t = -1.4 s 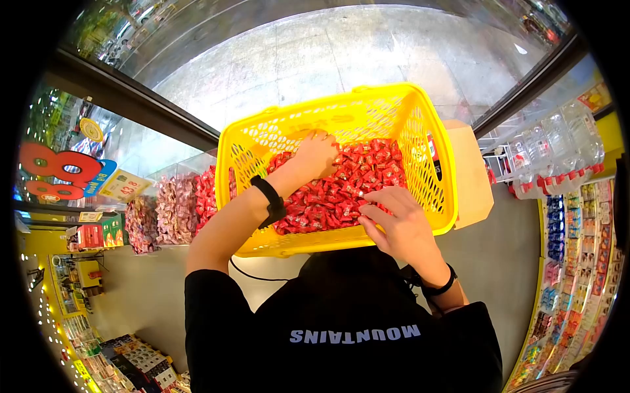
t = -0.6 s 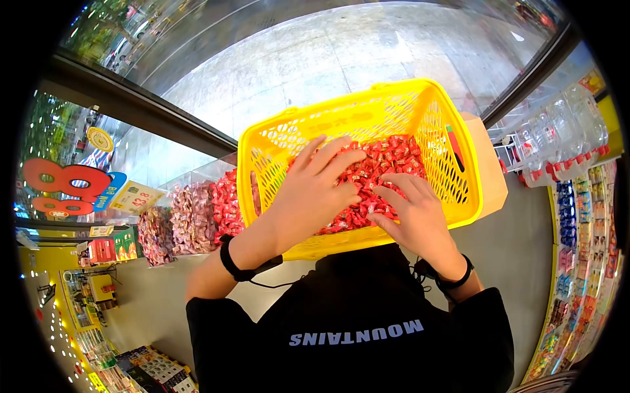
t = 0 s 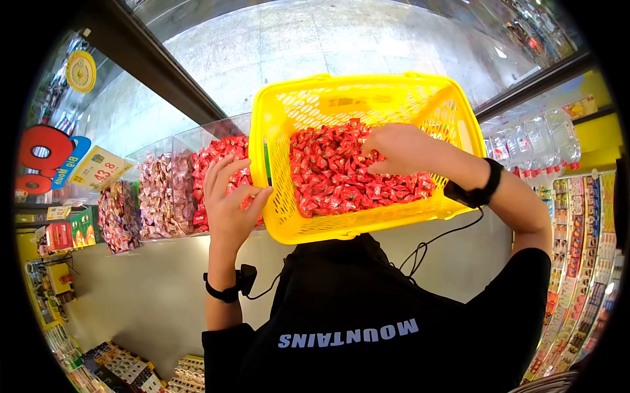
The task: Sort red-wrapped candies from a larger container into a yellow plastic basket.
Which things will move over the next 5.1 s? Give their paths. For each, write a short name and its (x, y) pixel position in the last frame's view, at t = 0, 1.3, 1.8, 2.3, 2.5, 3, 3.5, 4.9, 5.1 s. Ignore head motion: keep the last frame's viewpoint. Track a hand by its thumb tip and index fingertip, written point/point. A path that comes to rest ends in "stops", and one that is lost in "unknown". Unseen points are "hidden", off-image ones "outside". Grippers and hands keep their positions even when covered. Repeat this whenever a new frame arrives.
left hand: (262, 190)/(258, 189) (236, 211)/(224, 207) (197, 231)/(190, 227) (231, 211)/(219, 194) (234, 210)/(221, 191) (232, 209)/(220, 193) (247, 237)/(233, 203) (188, 212)/(180, 200) (203, 209)/(195, 201)
right hand: (373, 172)/(374, 157) (269, 226)/(262, 215) (274, 231)/(267, 221) (309, 178)/(309, 163) (320, 168)/(322, 155) (315, 162)/(319, 154) (262, 233)/(261, 219) (268, 235)/(256, 218) (270, 233)/(256, 214)

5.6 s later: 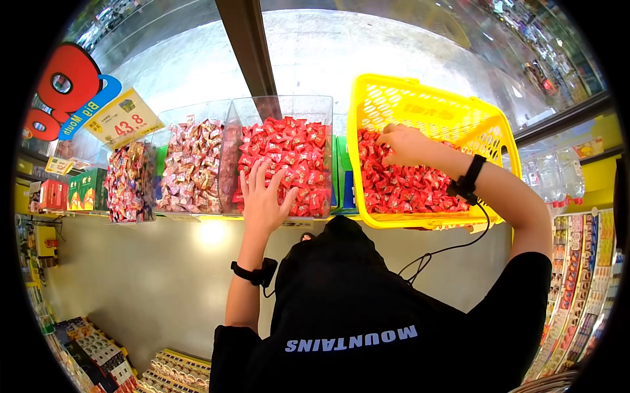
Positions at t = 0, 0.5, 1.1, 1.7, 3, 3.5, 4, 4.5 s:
red-wrapped candy: hidden hidden (361, 211) (349, 196) hidden hidden hidden hidden
left hand: (294, 188)/(284, 170) (293, 188)/(284, 172) (354, 215)/(349, 199) (342, 206)/(342, 186) (303, 186)/(298, 178) (307, 188)/(304, 176) (349, 216)/(351, 203) (300, 147)/(294, 140)
right hand: (387, 159)/(381, 146) (375, 156)/(376, 148) (365, 220)/(369, 202) (365, 205)/(361, 190) (366, 173)/(366, 162) (378, 162)/(388, 152) (364, 219)/(362, 204) (397, 208)/(401, 199)

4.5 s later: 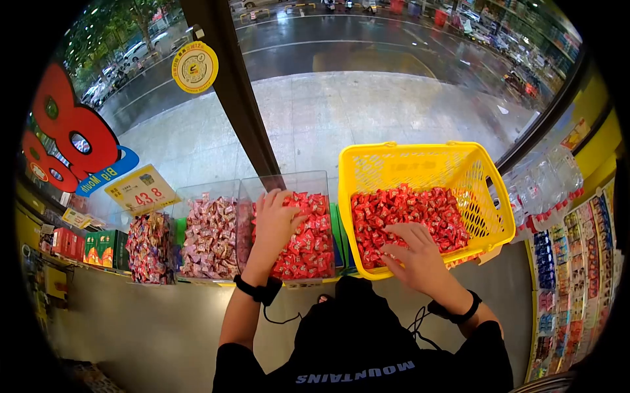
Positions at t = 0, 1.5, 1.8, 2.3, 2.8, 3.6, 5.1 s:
red-wrapped candy: hidden hidden hidden (428, 216) (379, 227) hidden hidden
left hand: (303, 219)/(297, 213) (407, 209)/(404, 205) (418, 202)/(415, 200) (414, 225)/(415, 219) (371, 238)/(369, 224) (250, 203)/(249, 187) (304, 248)/(303, 237)
right hand: (387, 259)/(389, 251) (447, 229)/(450, 222) (448, 227)/(451, 218) (417, 237)/(424, 224) (381, 242)/(385, 229) (356, 246)/(358, 231) (378, 229)/(380, 219)

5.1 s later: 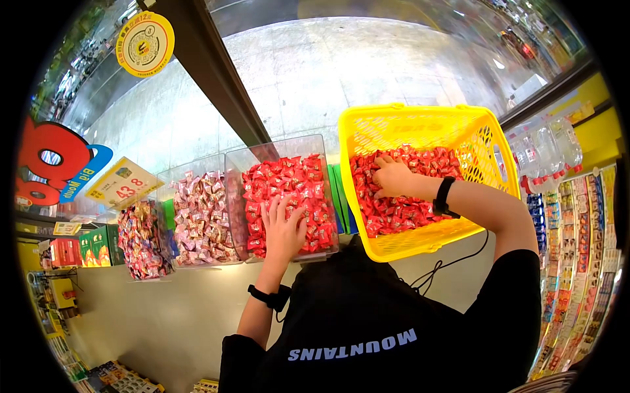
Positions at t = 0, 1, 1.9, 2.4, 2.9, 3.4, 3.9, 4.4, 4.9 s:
left hand: (303, 221)/(301, 210) (336, 226)/(332, 207) (259, 190)/(251, 181) (297, 220)/(291, 207) (332, 219)/(322, 197) (349, 222)/(346, 208) (348, 228)/(346, 215) (283, 215)/(274, 210) (298, 222)/(288, 213)
right hand: (380, 195)/(382, 183) (354, 223)/(349, 210) (385, 184)/(382, 167) (384, 185)/(382, 181) (374, 202)/(373, 194) (357, 224)/(355, 213) (362, 224)/(354, 213) (385, 189)/(384, 178) (377, 189)/(370, 178)

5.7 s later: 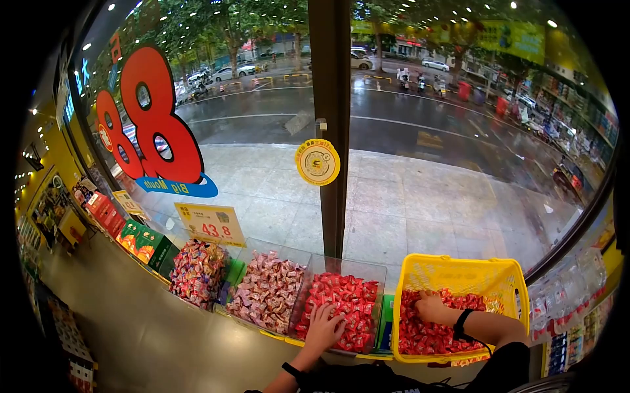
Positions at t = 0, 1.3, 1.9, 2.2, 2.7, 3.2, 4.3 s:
left hand: (344, 324)/(342, 317) (388, 340)/(391, 331) (337, 313)/(332, 304) (339, 320)/(336, 312) (341, 320)/(340, 313) (395, 336)/(397, 325) (357, 308)/(355, 295)
right hand: (417, 315)/(420, 310) (398, 341)/(398, 337) (411, 335)/(407, 318) (409, 330)/(405, 320) (414, 315)/(415, 313) (404, 336)/(400, 328) (447, 338)/(451, 330)

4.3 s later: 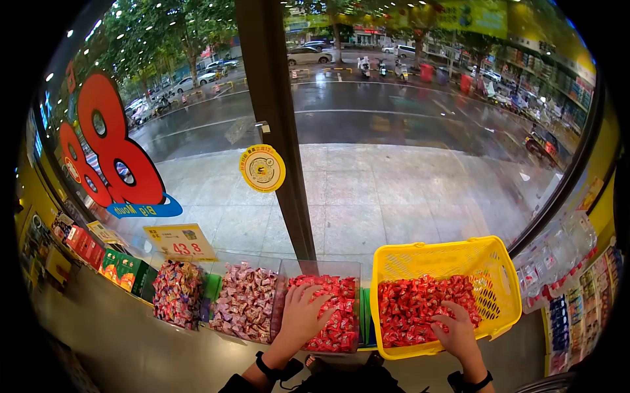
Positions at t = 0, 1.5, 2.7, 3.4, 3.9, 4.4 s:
left hand: (332, 310)/(328, 297) (465, 307)/(462, 302) (375, 281)/(372, 281) (392, 329)/(392, 314) (364, 312)/(360, 311) (339, 327)/(333, 315)
right hand: (433, 328)/(436, 319) (478, 316)/(487, 305) (419, 325)/(428, 319) (413, 331)/(418, 323) (424, 332)/(427, 324) (434, 303)/(430, 287)

